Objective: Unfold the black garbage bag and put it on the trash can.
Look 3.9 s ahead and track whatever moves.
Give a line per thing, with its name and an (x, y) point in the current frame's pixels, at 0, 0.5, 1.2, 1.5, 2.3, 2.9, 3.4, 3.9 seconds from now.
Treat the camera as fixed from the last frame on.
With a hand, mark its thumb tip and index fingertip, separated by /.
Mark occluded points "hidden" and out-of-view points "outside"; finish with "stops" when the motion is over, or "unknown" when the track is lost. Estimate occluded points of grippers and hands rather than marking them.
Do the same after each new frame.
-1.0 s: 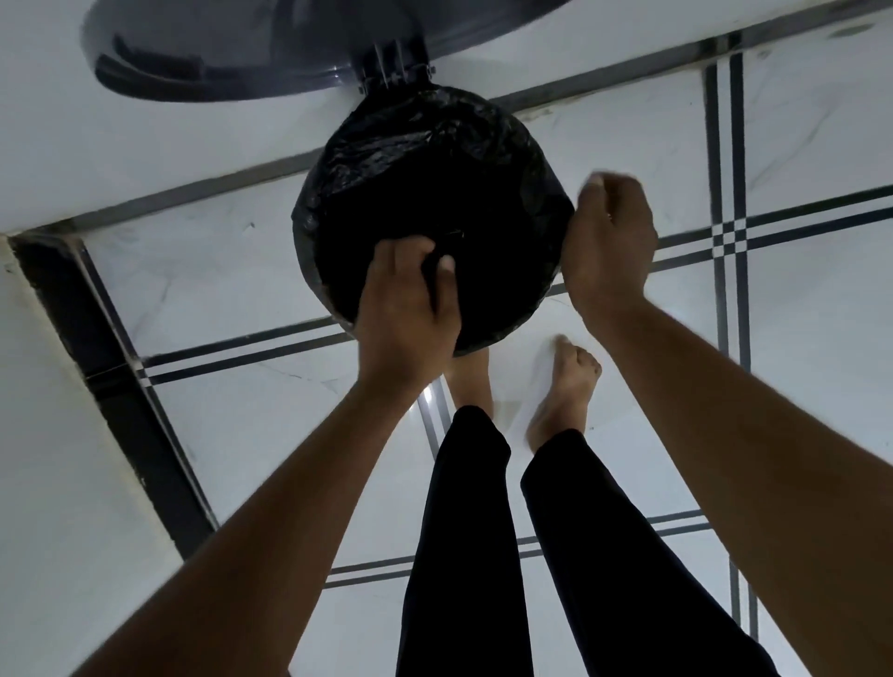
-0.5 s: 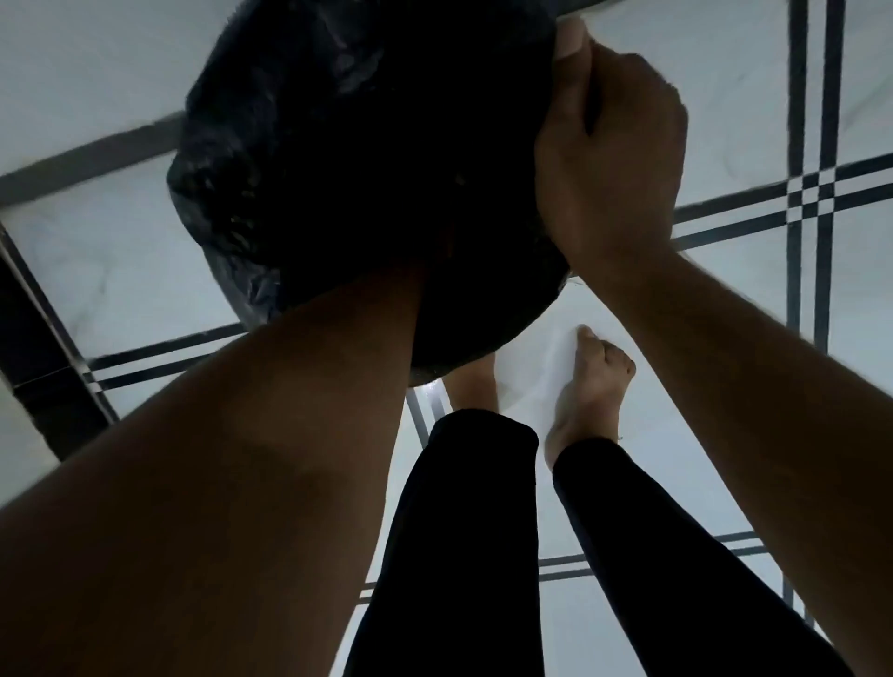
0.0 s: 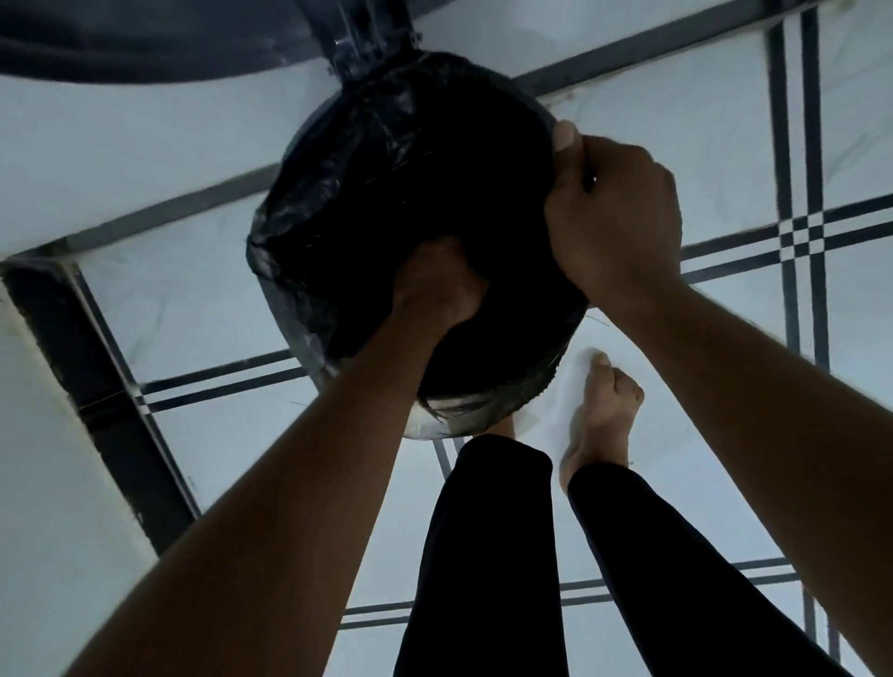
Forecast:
black garbage bag: (416, 235) (427, 251) (427, 244) (432, 242) (432, 234) (415, 235) stops
left hand: (474, 264)/(464, 260) (356, 185)/(283, 165) (271, 282)/(314, 307) (332, 366)/(351, 351) (345, 359)/(347, 349) (234, 281)/(232, 260) (238, 148)/(248, 148) unknown
right hand: (570, 121)/(567, 201) (480, 93)/(488, 78) (635, 206)/(596, 251) (571, 342)/(556, 334) (561, 312)/(546, 306) (601, 178)/(625, 155) (512, 51)/(528, 67) unknown

